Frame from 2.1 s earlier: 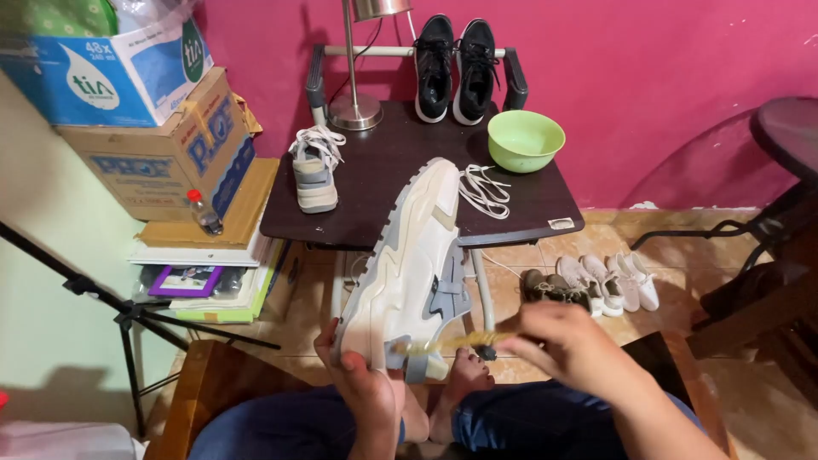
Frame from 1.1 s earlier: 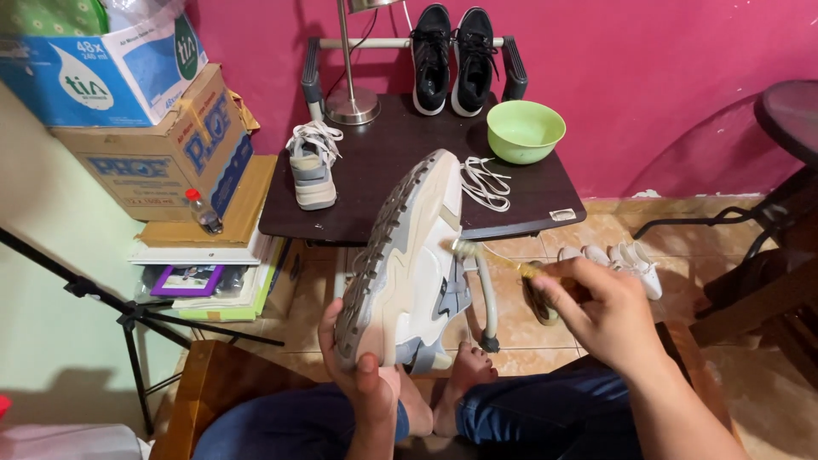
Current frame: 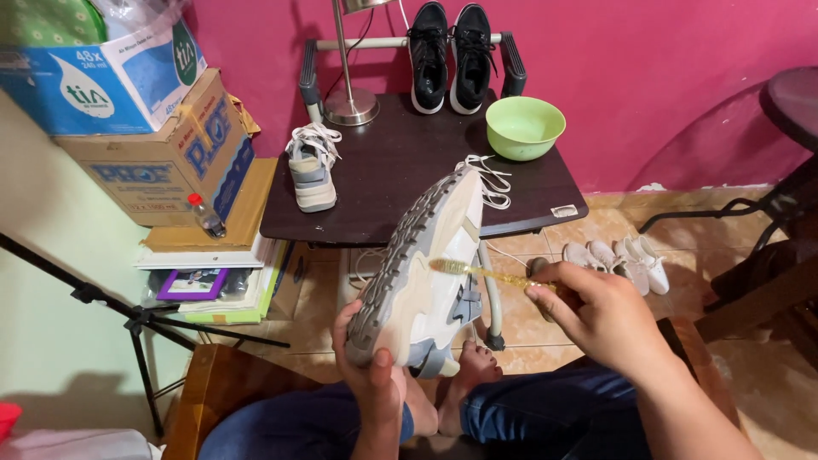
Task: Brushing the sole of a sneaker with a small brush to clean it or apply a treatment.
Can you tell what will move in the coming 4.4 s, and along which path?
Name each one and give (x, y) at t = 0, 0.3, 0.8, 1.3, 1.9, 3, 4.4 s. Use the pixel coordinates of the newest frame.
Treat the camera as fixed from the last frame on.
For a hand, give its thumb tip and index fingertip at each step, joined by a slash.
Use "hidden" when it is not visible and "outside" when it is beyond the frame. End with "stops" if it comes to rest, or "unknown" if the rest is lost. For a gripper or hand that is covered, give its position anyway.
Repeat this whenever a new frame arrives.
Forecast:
white and grey unlaced sneaker: (419, 275) (424, 275) (433, 277) (438, 280) (435, 283) (416, 275) (447, 287)
yellow toothbrush: (488, 273) (471, 305) (469, 299) (470, 286) (476, 302) (487, 320) (489, 271)
left hand: (385, 351)/(358, 307) (384, 345)/(363, 303) (394, 344)/(376, 307) (404, 347)/(382, 307) (398, 341)/(381, 306) (402, 344)/(370, 312) (398, 351)/(389, 307)
right hand: (535, 294)/(539, 288) (509, 320)/(523, 318) (506, 325)/(532, 334) (507, 317)/(534, 324) (520, 321)/(537, 322) (526, 336)/(536, 333) (524, 296)/(532, 293)

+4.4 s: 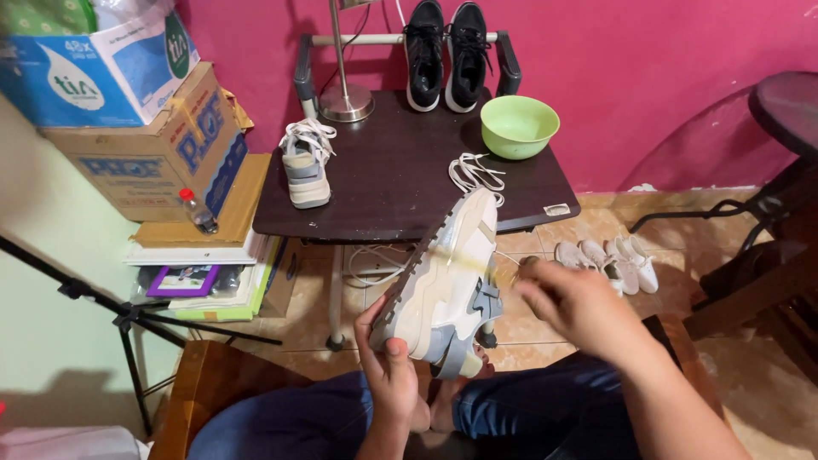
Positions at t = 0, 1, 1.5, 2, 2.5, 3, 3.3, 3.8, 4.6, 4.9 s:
white and grey unlaced sneaker: (441, 284) (440, 285) (439, 287) (438, 287) (434, 283) (414, 275) (411, 277) (400, 269) stops
yellow toothbrush: (483, 268) (484, 283) (466, 319) (466, 320) (489, 283) (484, 301) (486, 289) (496, 255) (492, 270) (486, 284)
left hand: (392, 347)/(383, 304) (386, 344)/(382, 302) (385, 338)/(382, 301) (379, 338)/(377, 300) (379, 338)/(373, 300) (363, 331)/(361, 302) (352, 326)/(362, 302) (328, 348)/(354, 315) (314, 350)/(365, 297) (311, 349)/(363, 292)
right hand: (518, 293)/(526, 290) (522, 303)/(530, 293) (507, 332)/(504, 321) (508, 334)/(528, 332) (530, 310)/(541, 302) (524, 316)/(537, 309) (527, 308)/(546, 303) (532, 288)/(543, 287) (530, 295)/(531, 290) (525, 306)/(523, 298)

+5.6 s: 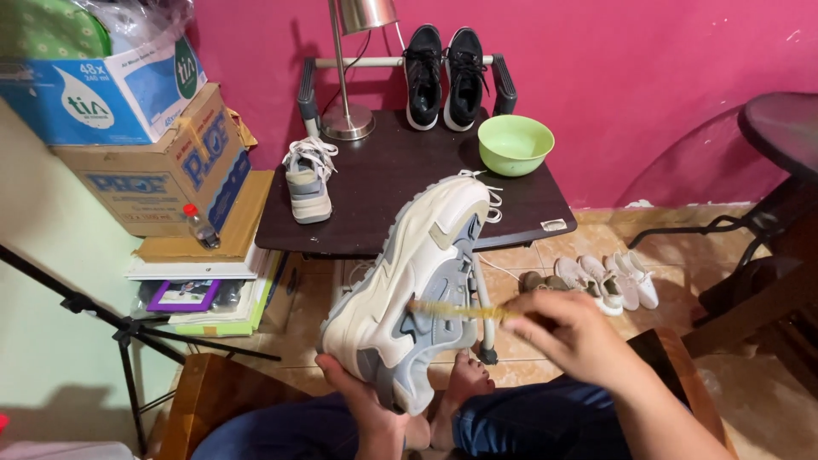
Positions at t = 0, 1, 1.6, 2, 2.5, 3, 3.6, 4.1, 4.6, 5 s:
white and grey unlaced sneaker: (406, 291) (395, 293) (407, 303) (393, 296) (411, 297) (415, 295) (423, 340) (429, 350) (439, 343) (426, 329)
yellow toothbrush: (470, 312) (494, 284) (507, 254) (516, 257) (518, 255) (437, 330) (464, 301) (458, 300) (467, 282) (471, 270)
left hand: (317, 363)/(375, 308) (313, 375)/(371, 321) (308, 370)/(354, 323) (354, 365)/(358, 364) (328, 371)/(422, 349) (368, 335)/(356, 312) (388, 330)/(377, 308) (380, 371)/(379, 309) (436, 430)/(381, 299) (449, 387)/(354, 308)
right hand: (503, 331)/(501, 320) (532, 311)/(531, 302) (522, 290)/(512, 283) (536, 284)/(530, 280) (535, 287)/(517, 287) (478, 338)/(461, 324) (476, 349)/(467, 283) (486, 360)/(474, 292) (481, 354)/(476, 291) (492, 342)/(489, 267)

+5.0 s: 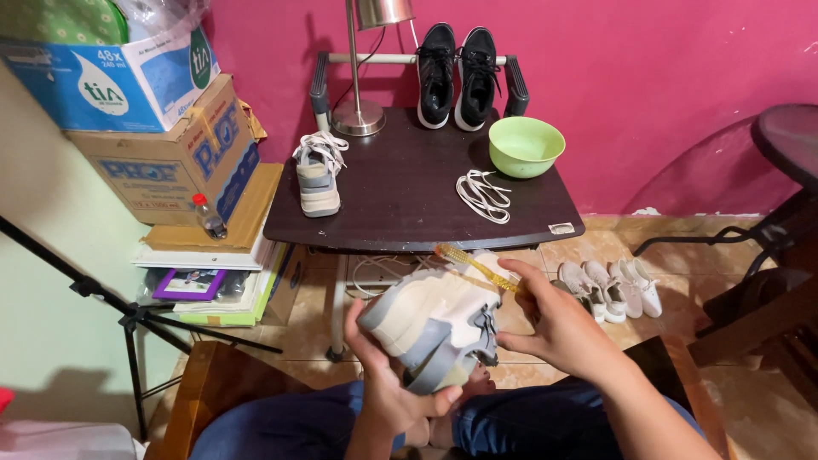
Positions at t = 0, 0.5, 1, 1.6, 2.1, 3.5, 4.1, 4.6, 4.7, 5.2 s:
white and grey unlaced sneaker: (435, 325) (446, 328) (476, 350) (474, 345) (471, 341) (449, 324) (416, 301) (388, 292) stops
yellow toothbrush: (481, 268) (465, 317) (503, 313) (504, 306) (495, 301) (481, 329) (476, 319) (492, 281) (512, 244) (486, 281)
left hand: (456, 383)/(364, 301) (475, 386)/(385, 300) (496, 420)/(424, 308) (495, 403)/(420, 305) (493, 399)/(426, 305) (471, 378)/(387, 305) (433, 359)/(337, 318) (376, 375)/(320, 328) (353, 382)/(343, 320) (328, 383)/(340, 359)
right hand: (499, 341)/(499, 265) (506, 317)/(493, 306) (538, 290)/(531, 296) (541, 287)/(534, 291) (533, 286)/(526, 291) (527, 297)/(524, 308) (515, 294)/(517, 307) (526, 283)/(529, 295) (543, 268)/(544, 278) (514, 290)/(513, 293)

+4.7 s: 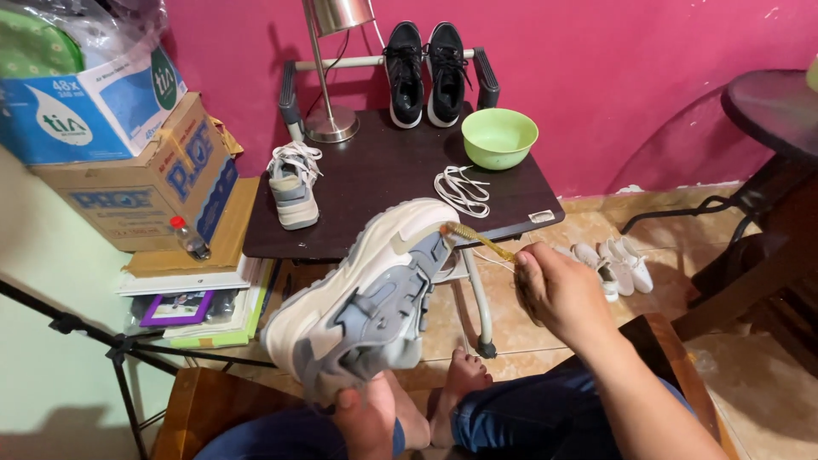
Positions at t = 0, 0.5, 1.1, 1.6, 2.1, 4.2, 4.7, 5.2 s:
white and grey unlaced sneaker: (362, 299) (368, 300) (394, 311) (451, 270) (450, 299) (419, 315) (424, 329) (400, 299)
yellow toothbrush: (486, 243) (462, 283) (555, 239) (617, 216) (585, 226) (549, 239) (553, 261) (518, 282)
left hand: (335, 399)/(323, 336) (315, 400)/(325, 375) (313, 394)/(325, 344) (424, 364)/(359, 304) (435, 360)/(404, 321) (420, 382)/(365, 347) (421, 388)/(348, 346) (373, 384)/(336, 352)
right hand: (518, 264)/(520, 274) (490, 290)/(491, 292) (534, 295)/(510, 235) (569, 234)/(551, 234) (549, 250)/(542, 247) (568, 266)/(567, 268) (578, 279)/(578, 275) (556, 285)/(560, 289)

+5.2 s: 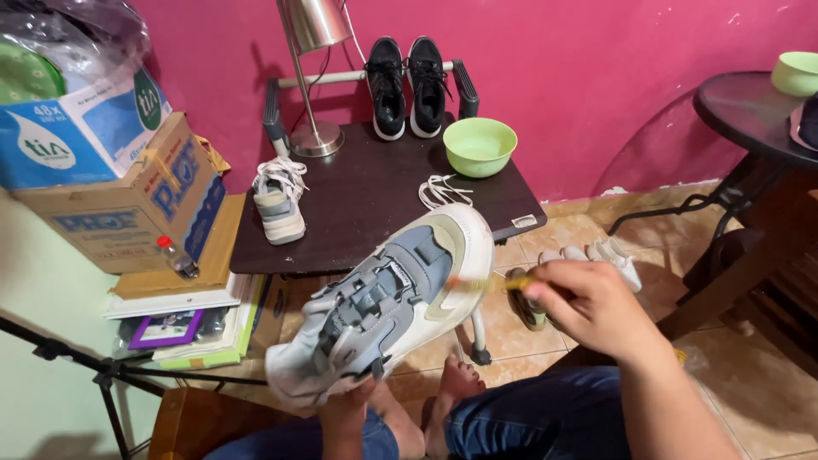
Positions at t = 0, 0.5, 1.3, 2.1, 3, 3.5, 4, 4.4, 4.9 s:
white and grey unlaced sneaker: (387, 307) (391, 283) (390, 280) (359, 249) (361, 250) (364, 249) (354, 238) stops
yellow toothbrush: (496, 284) (472, 251) (487, 235) (443, 218) (477, 155) (481, 144) (495, 144) (500, 156) (493, 166)
left hand: (363, 393)/(325, 363) (385, 342)/(364, 312) (383, 331)/(365, 313) (339, 279)/(304, 266) (343, 279)/(307, 259) (350, 286)/(304, 255) (346, 265)/(310, 258) (337, 262)/(309, 260) (332, 266)/(300, 269)
right hand: (532, 284)/(536, 288) (498, 262)/(513, 278) (512, 251)/(530, 268) (472, 240)/(469, 234) (501, 183)/(500, 173) (501, 135)/(499, 140) (516, 157)/(514, 146) (519, 180)/(513, 166) (514, 192)/(509, 179)

